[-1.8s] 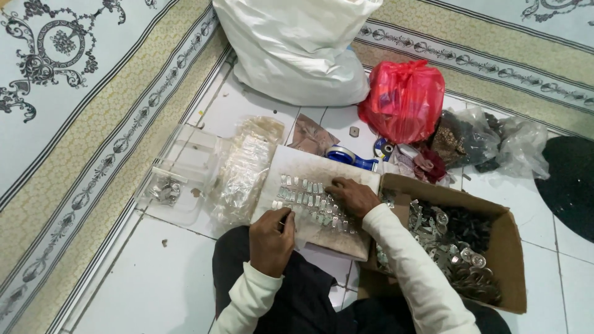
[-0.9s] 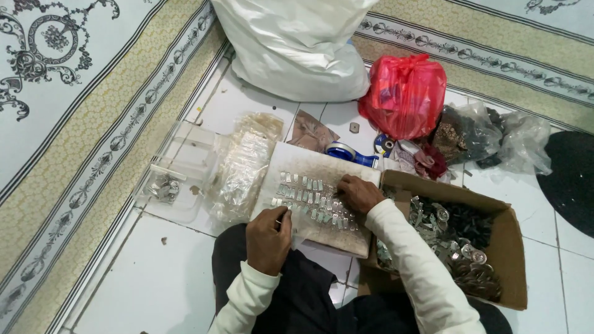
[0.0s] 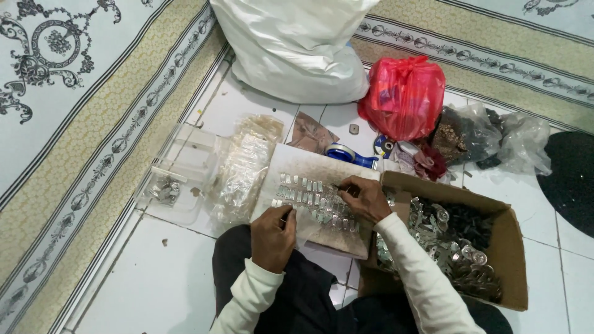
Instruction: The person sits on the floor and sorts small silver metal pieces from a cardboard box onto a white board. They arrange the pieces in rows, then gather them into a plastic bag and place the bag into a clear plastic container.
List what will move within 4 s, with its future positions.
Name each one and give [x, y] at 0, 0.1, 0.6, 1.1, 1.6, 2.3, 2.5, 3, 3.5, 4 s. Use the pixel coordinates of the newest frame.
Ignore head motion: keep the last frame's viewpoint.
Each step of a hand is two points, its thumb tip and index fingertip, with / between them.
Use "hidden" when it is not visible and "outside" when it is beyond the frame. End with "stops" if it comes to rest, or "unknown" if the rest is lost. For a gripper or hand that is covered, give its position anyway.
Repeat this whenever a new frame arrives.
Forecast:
small clear plastic bag: [302, 228] [303, 228] [302, 225] [297, 228] [296, 230] [294, 230] [296, 229] [302, 229] [298, 228] [288, 228]
bunch of silver metal pieces: [342, 189] [335, 195] [304, 215] hidden hidden hidden hidden hidden hidden hidden
bunch of silver metal pieces: [313, 185] [313, 185] [313, 185] [312, 182] [321, 183] [330, 185] [328, 182] [305, 216] [296, 215] hidden
left hand: [293, 211]/[293, 208] [294, 210]/[294, 208] [295, 209]/[295, 206] [287, 214]/[288, 207] [286, 214]/[287, 209] [284, 214]/[286, 209] [286, 213]/[289, 209] [295, 209]/[294, 207] [289, 209]/[289, 206] [277, 215]/[278, 210]
right hand: [342, 193]/[340, 187] [338, 199]/[333, 193] [311, 218]/[307, 222] [325, 192]/[305, 182] [329, 190]/[316, 180] [332, 190]/[331, 184] [328, 184]/[333, 183] [303, 223]/[311, 228] [300, 219]/[303, 220] [304, 177]/[281, 170]

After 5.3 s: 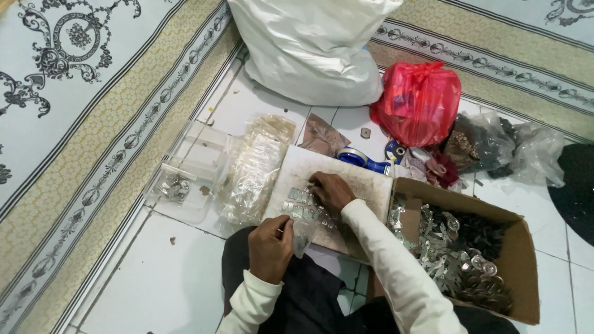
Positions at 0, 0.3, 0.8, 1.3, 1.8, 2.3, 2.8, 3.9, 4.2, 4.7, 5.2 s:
small clear plastic bag: [300, 238] [299, 237] [306, 235] [307, 230] [311, 237] [319, 246] [318, 251] [334, 256] [320, 253] [313, 258] [303, 256]
bunch of silver metal pieces: [311, 185] [310, 188] [318, 216] hidden hidden hidden hidden hidden hidden hidden hidden
bunch of silver metal pieces: hidden hidden hidden [362, 215] [352, 212] [354, 212] [357, 217] [336, 236] hidden hidden hidden
bunch of silver metal pieces: hidden hidden hidden hidden hidden hidden hidden hidden [355, 215] [337, 212] [334, 208]
left hand: [289, 221]/[291, 218] [288, 222]/[291, 220] [295, 220]/[295, 215] [295, 210]/[295, 208] [301, 212]/[300, 208] [311, 222]/[309, 218] [309, 227]/[308, 223] [330, 230]/[330, 225] [315, 230]/[315, 225] [301, 234]/[302, 229] [290, 235]/[292, 230]
right hand: [311, 188]/[311, 183] [309, 191]/[310, 187] [320, 219]/[323, 209] [368, 189]/[363, 181] [362, 224]/[349, 214] [359, 223]/[350, 214] [359, 224]/[357, 218] [342, 248]/[332, 247] [375, 212]/[371, 203] [325, 214]/[340, 212] [331, 212]/[336, 208]

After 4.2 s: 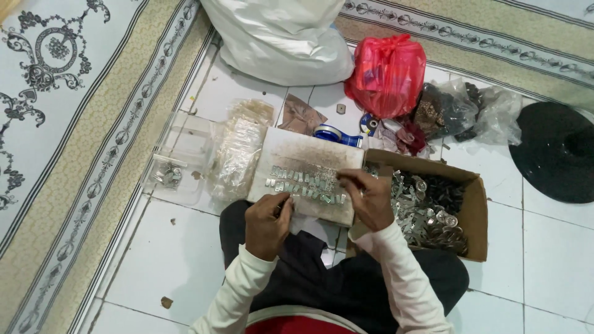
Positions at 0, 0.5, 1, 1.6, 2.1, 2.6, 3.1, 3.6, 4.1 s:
small clear plastic bag: [296, 217] [290, 221] [283, 221] [288, 219] [287, 217] [275, 208] [264, 208] [265, 210] [270, 207]
bunch of silver metal pieces: [325, 184] [318, 182] [316, 179] [321, 172] [286, 201] hidden hidden hidden hidden
bunch of silver metal pieces: hidden hidden [295, 176] [295, 176] [295, 176] [304, 177] [302, 175] [306, 176] [312, 170]
left hand: [291, 199]/[290, 195] [279, 203]/[280, 199] [271, 204]/[272, 201] [278, 201]/[279, 197] [281, 197]/[281, 193] [264, 189]/[263, 185] [250, 191]/[250, 187] [251, 191]/[250, 188] [259, 188]/[259, 185]
right hand: [341, 180]/[337, 173] [307, 185]/[321, 182] [313, 183]/[318, 179] [323, 177]/[324, 172] [291, 208]/[285, 206] [303, 180]/[312, 175] [299, 176]/[306, 173] [304, 179]/[307, 175] [308, 174]/[312, 168]

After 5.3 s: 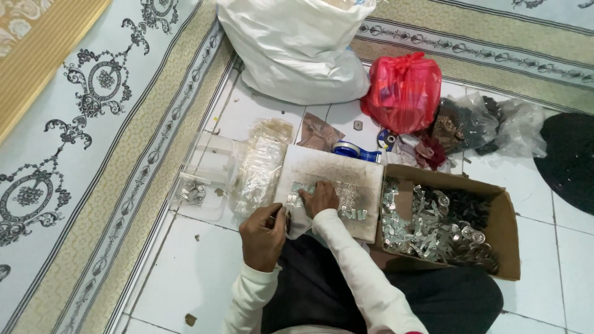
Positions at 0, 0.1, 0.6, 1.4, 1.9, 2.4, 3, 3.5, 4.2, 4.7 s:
small clear plastic bag: [296, 223] [292, 223] [290, 223] [292, 222] [299, 222] [304, 222] [301, 225] [306, 226] [317, 225] [319, 229]
bunch of silver metal pieces: [305, 187] [305, 187] [315, 188] [322, 180] [306, 211] hidden hidden hidden hidden hidden
bunch of silver metal pieces: [357, 214] [357, 214] [357, 214] hidden hidden hidden [355, 214] [356, 213] [343, 215] [321, 217]
left hand: [281, 208]/[281, 203] [278, 208]/[278, 204] [277, 209]/[277, 205] [281, 206]/[281, 203] [286, 207]/[286, 202] [294, 206]/[293, 203] [289, 211]/[287, 206] [295, 210]/[295, 205] [306, 207]/[307, 205] [314, 208]/[313, 206]
right hand: [300, 192]/[316, 188] [299, 192]/[313, 185] [312, 191]/[315, 185] [320, 183]/[323, 178] [308, 213]/[304, 210] [323, 206]/[315, 200] [347, 219]/[361, 209] [355, 215]/[358, 213] [344, 218]/[339, 211] [322, 221]/[319, 214]

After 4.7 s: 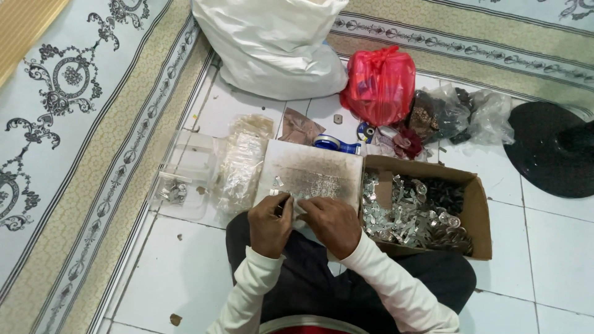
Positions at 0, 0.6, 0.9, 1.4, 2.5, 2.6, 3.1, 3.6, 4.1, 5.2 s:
small clear plastic bag: [297, 217] [292, 213] [291, 214] [291, 214] [292, 215] [291, 216] [287, 214] [283, 214] stops
bunch of silver metal pieces: hidden [323, 202] [320, 201] [322, 200] [298, 206] [291, 205] hidden hidden hidden hidden
left hand: [292, 197]/[291, 195] [282, 196]/[283, 193] [280, 199]/[279, 196] [278, 198]/[279, 195] [284, 198]/[283, 194] [283, 197]/[284, 194] [277, 198]/[276, 195] [270, 199]/[270, 196] stops
right hand: [300, 210]/[297, 203] [316, 206]/[331, 201] [315, 205]/[324, 198] [319, 202]/[323, 199] [304, 206]/[299, 206] [297, 209]/[292, 210] [324, 186]/[322, 181] [298, 199]/[307, 193] [304, 200]/[308, 195] [300, 191]/[292, 184]

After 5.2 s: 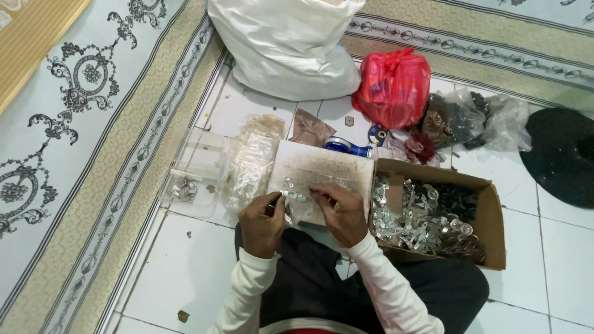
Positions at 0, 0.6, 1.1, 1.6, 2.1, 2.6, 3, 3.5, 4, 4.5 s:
small clear plastic bag: [292, 212] [281, 216] [281, 218] [281, 216] [283, 216] [288, 215] [284, 214] [272, 216] stops
bunch of silver metal pieces: [298, 197] [300, 196] [305, 197] [311, 197] [329, 185] [290, 207] hidden hidden hidden hidden
small silver metal piece: hidden hidden hidden hidden [309, 202] [309, 202] [309, 202] [308, 201] [287, 194] [294, 195]
left hand: [282, 197]/[281, 194] [268, 200]/[266, 197] [267, 201]/[267, 197] [269, 201]/[268, 197] [272, 200]/[271, 196] [279, 198]/[280, 195] [274, 200]/[273, 197] [258, 204]/[256, 201] [253, 206]/[251, 203] [257, 206]/[256, 202]
right hand: [313, 193]/[306, 186] [292, 193]/[309, 190] [297, 199]/[308, 193] [310, 201]/[315, 194] [329, 191]/[331, 183] [293, 207]/[289, 208] [321, 194]/[318, 187] [307, 200]/[308, 195] [288, 202]/[285, 190] [302, 199]/[291, 193]

